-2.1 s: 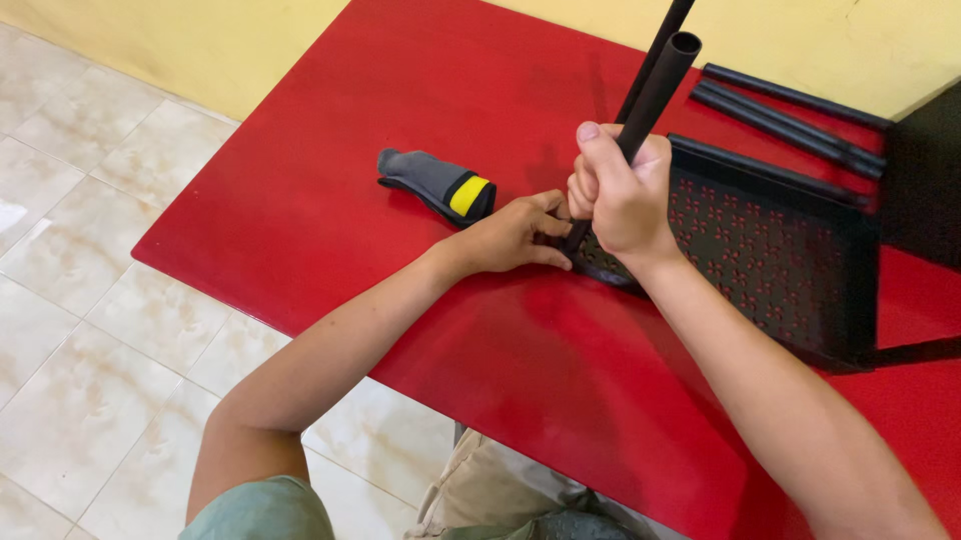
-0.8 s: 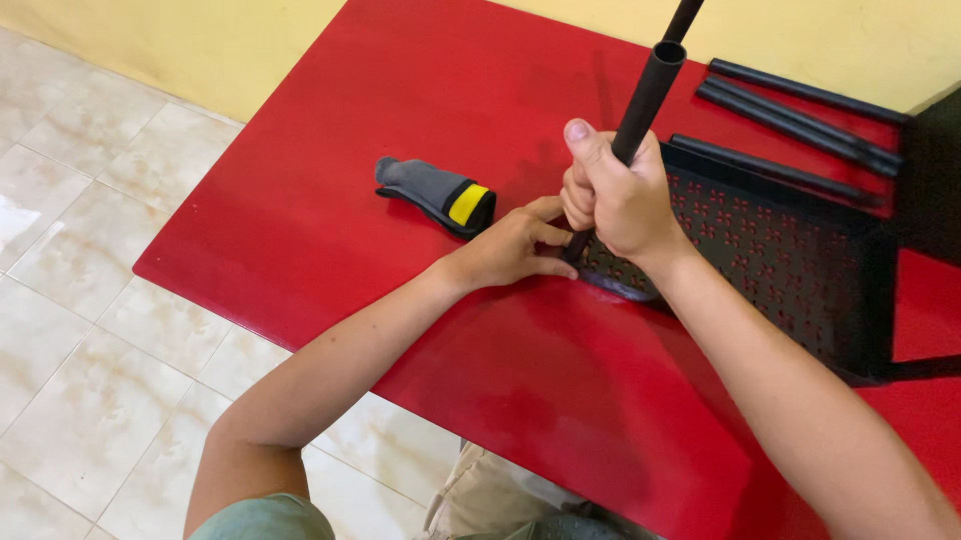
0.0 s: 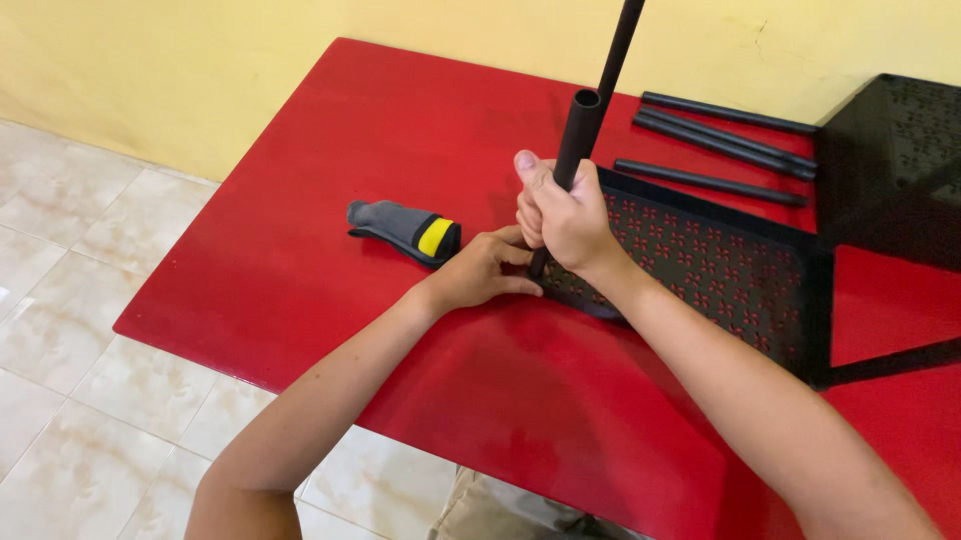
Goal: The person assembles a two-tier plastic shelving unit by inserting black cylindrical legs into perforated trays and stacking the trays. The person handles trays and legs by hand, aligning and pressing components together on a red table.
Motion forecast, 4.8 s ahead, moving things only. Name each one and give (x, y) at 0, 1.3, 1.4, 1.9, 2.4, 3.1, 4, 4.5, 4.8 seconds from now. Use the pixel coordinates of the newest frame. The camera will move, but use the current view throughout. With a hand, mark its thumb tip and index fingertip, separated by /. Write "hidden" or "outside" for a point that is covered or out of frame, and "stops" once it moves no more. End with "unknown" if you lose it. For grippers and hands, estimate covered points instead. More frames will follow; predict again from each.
black cylindrical leg: (565, 174) (554, 175) (551, 176) (558, 175) (559, 178) (566, 195) (565, 186) (563, 188) (603, 227)
black perforated tray with legs: (698, 270) (694, 277) (700, 279) (696, 276) (699, 278) (699, 284) (695, 276) (697, 277) (724, 296)
left hand: (538, 296)/(548, 269) (539, 296)/(553, 269) (539, 295)/(551, 270) (541, 290)/(554, 260) (540, 295)/(548, 269) (542, 294)/(548, 267) (537, 298)/(542, 272) (537, 297)/(542, 270) (540, 286)/(529, 242)
right hand: (528, 154)/(554, 209) (537, 152)/(557, 196) (531, 163)/(561, 201) (542, 143)/(560, 202) (537, 157)/(580, 205) (537, 188)/(556, 239) (525, 203)/(548, 247) (519, 212)/(547, 247) (591, 255)/(588, 205)

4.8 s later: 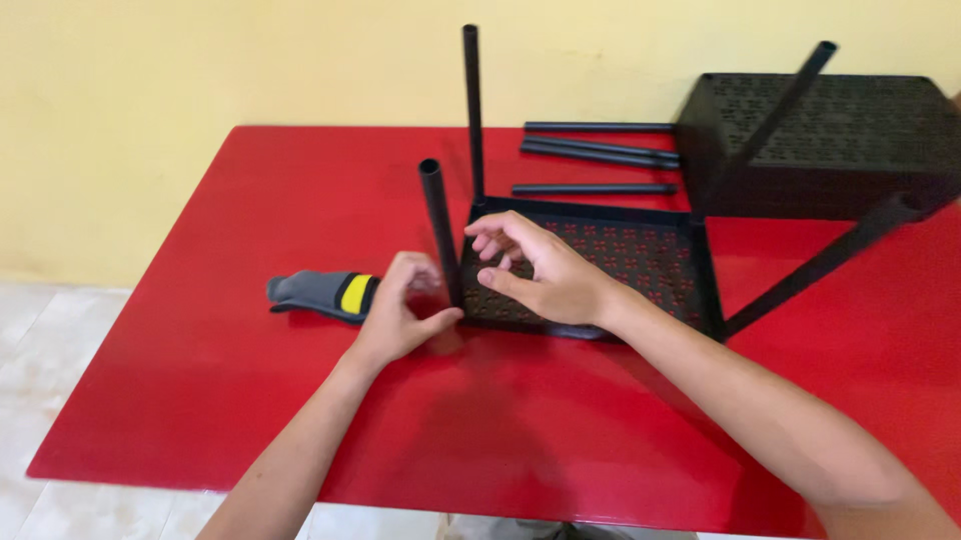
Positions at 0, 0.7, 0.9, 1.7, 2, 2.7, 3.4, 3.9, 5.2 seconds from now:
black perforated tray: (833, 123) (833, 123) (833, 123) (827, 116) (834, 115) outside outside (665, 31) (657, 76)
left hand: (458, 315)/(438, 278) (864, 482)/(879, 444) outside (809, 167)/(731, 130) (813, 163)/(768, 122) outside (607, 136)/(617, 68) (411, 164)/(397, 108) (462, 190)/(411, 129)
right hand: (482, 279)/(469, 237) outside outside (950, 175)/outside outside outside outside (890, 167)/(940, 105) (888, 214)/(947, 157)

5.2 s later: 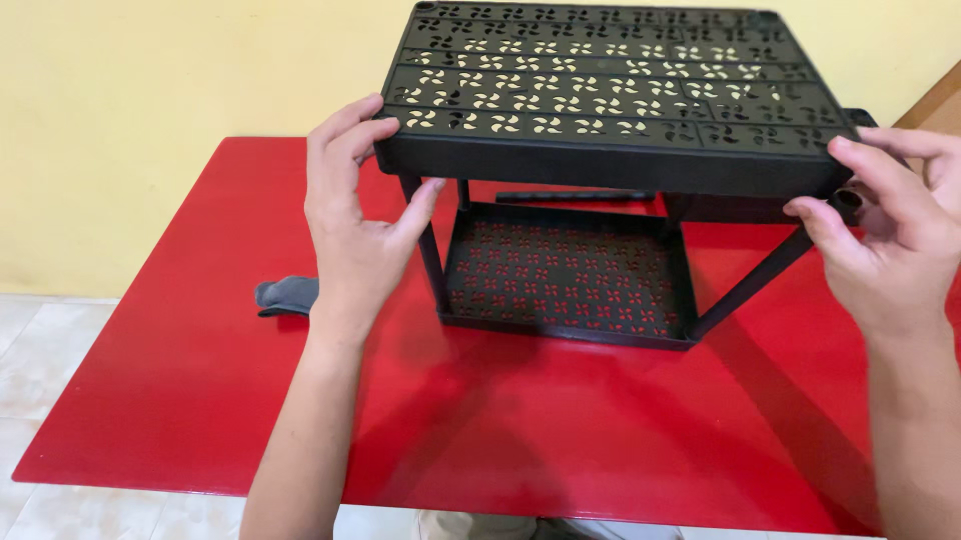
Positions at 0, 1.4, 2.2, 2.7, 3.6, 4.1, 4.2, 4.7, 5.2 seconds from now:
black perforated tray: (608, 87) (627, 85) (597, 83) (575, 95) (597, 77) (577, 93) (576, 92) (576, 89) (585, 78)
left hand: (436, 179)/(390, 122) (433, 178)/(402, 122) (804, 177)/(843, 94) (794, 174)/(860, 96) (794, 171)/(852, 92) (814, 199)/(847, 89) (811, 194)/(848, 87) (806, 197)/(838, 92) (789, 194)/(834, 93)
right hand: (801, 206)/(840, 156) (810, 203)/(866, 152) (796, 211)/(881, 137) (764, 249)/(777, 216) (792, 232)/(765, 217) (918, 127)/(787, 215) (909, 140)/(768, 180) (889, 129)/(788, 142) (840, 201)/(771, 216)

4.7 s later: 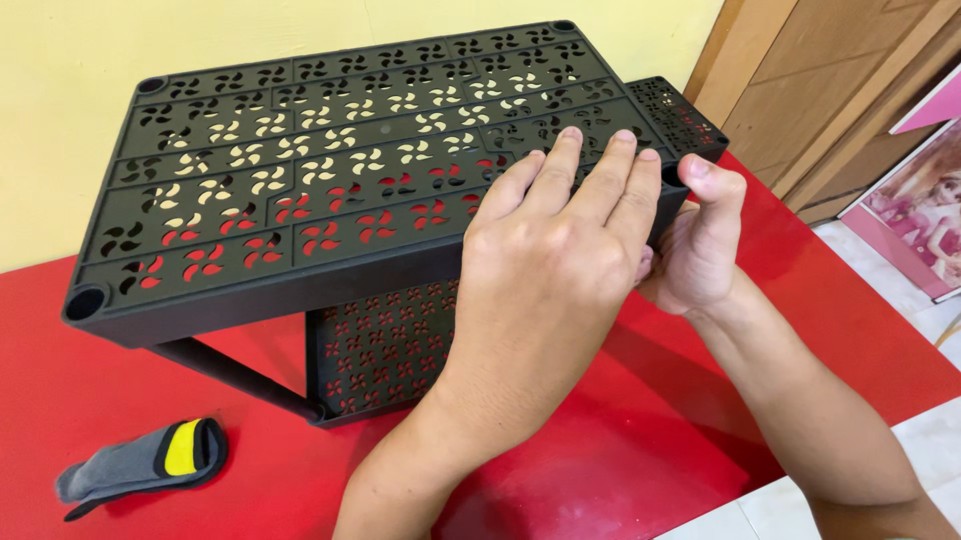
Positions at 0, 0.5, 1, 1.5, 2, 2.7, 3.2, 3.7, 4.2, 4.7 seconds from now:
black cylindrical leg: (236, 376) (236, 376) (236, 376) (236, 376) (236, 376) (236, 376) (237, 408) (260, 435) (327, 399) (307, 412)
black perforated tray with legs: (387, 348) (387, 348) (387, 348) (387, 348) (387, 348) (387, 348) (418, 356) (394, 358) (397, 331) (372, 357)
black perforated tray: (372, 162) (367, 165) (369, 156) (368, 157) (387, 168) (358, 170) (373, 189) (343, 181) (327, 167) (300, 225)
left hand: (640, 252)/(640, 145) (624, 254)/(637, 147) (619, 224)/(645, 147) (623, 229)/(644, 156) (614, 246)/(632, 147) (628, 285)/(629, 180) (153, 296)/outside (221, 414)/(91, 349) (309, 392)/(180, 333) (349, 371)/(215, 298)
right hand: (694, 155)/(611, 168) (671, 223)/(616, 240) (652, 250)/(620, 198) (650, 249)/(615, 216) (693, 163)/(587, 234) (664, 175)/(606, 245) (630, 237)/(605, 236) (577, 177)/(564, 168) (515, 115)/(505, 99) (428, 330)/(405, 292)

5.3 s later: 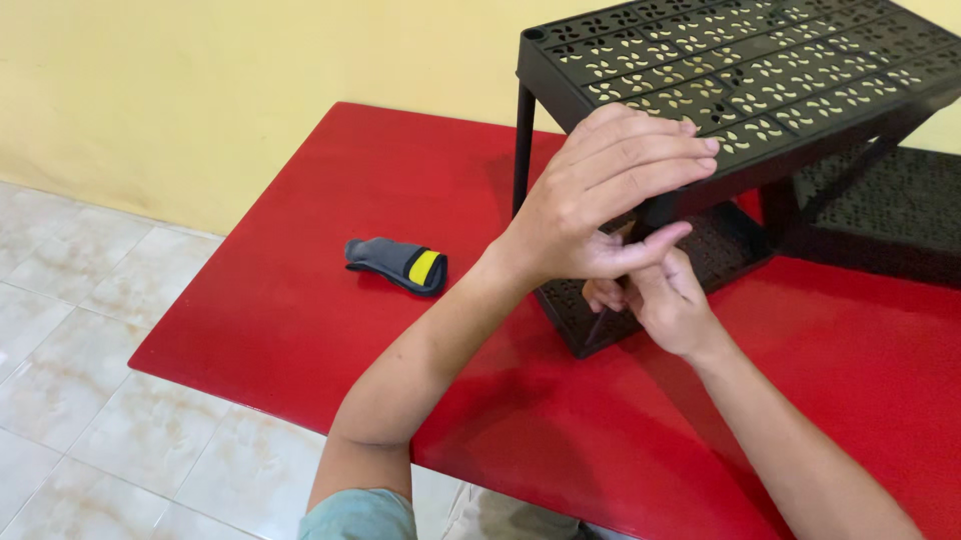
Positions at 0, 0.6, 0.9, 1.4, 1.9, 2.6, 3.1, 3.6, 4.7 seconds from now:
black cylindrical leg: (604, 307) (572, 293) (571, 292) (571, 292) (571, 292) (908, 395) outside outside outside
black perforated tray with legs: (661, 270) (661, 270) (661, 270) (661, 270) (661, 270) (711, 327) (812, 349) (785, 279) (785, 279)
black perforated tray: (728, 78) (690, 81) (699, 82) (718, 77) (753, 97) (844, 135) (954, 133) outside outside
left hand: (685, 230)/(701, 168) (647, 218)/(659, 157) (639, 238)/(642, 154) (663, 235)/(654, 185) (616, 225)/(627, 150) (624, 214)/(623, 142) (814, 325)/(882, 230) (931, 348)/(869, 306) outside
right hand: (642, 253)/(609, 284) (598, 255)/(594, 272) (677, 233)/(699, 179) (669, 245)/(670, 187) (615, 261)/(699, 171) (876, 305)/(945, 263) outside (898, 347)/outside (904, 339)/outside

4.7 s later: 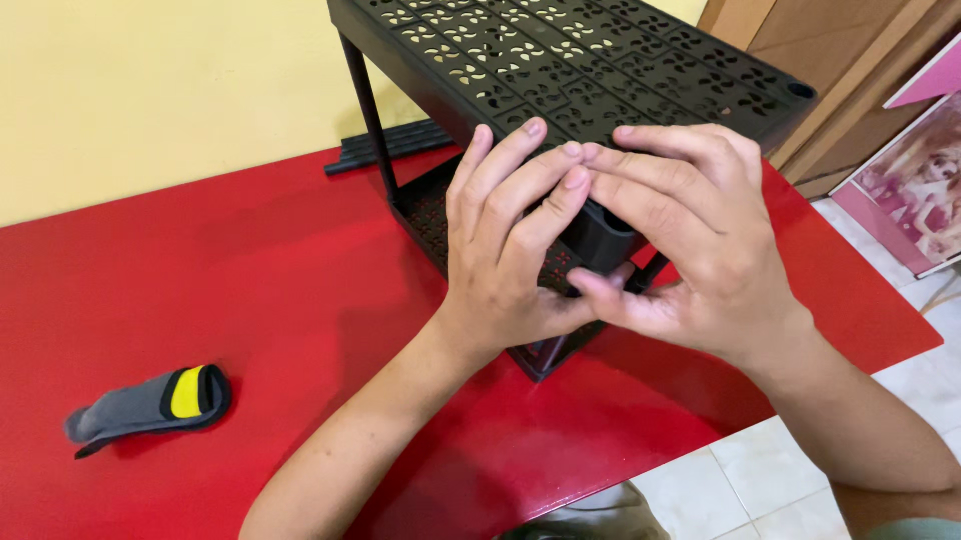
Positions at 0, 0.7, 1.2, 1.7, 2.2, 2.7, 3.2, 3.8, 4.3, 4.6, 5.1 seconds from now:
black cylindrical leg: (652, 270) (652, 270) (652, 270) (647, 242) (600, 293) hidden hidden (602, 305) (602, 305) (578, 304) (302, 378)
black perforated tray with legs: (480, 262) (480, 262) (480, 262) (515, 286) (526, 324) (440, 329) (440, 329) (440, 329) (440, 329) (463, 322) (379, 295)
black perforated tray: (571, 75) (553, 99) (560, 91) (518, 85) (464, 96) (460, 111) (467, 103) (492, 113) (481, 115) (464, 98) (307, 112)
left hand: (628, 251)/(578, 171) (597, 254)/(578, 190) (612, 261)/(583, 204) (529, 256)/(497, 198) (499, 340)/(502, 279) (679, 313)/(684, 210) (651, 309)/(669, 212) (474, 281)/(412, 240) (471, 283)/(410, 233) (374, 276)/(304, 196) (105, 220)/(64, 160)
right hand: (571, 271)/(588, 183) (556, 270)/(586, 227) (558, 279)/(590, 241) (687, 201)/(725, 122) (643, 242)/(651, 185) (707, 254)/(666, 207) (669, 233)/(662, 189) (692, 222)/(682, 199) (671, 223)/(668, 203) (701, 178)/(685, 122) (559, 121)/(564, 40)

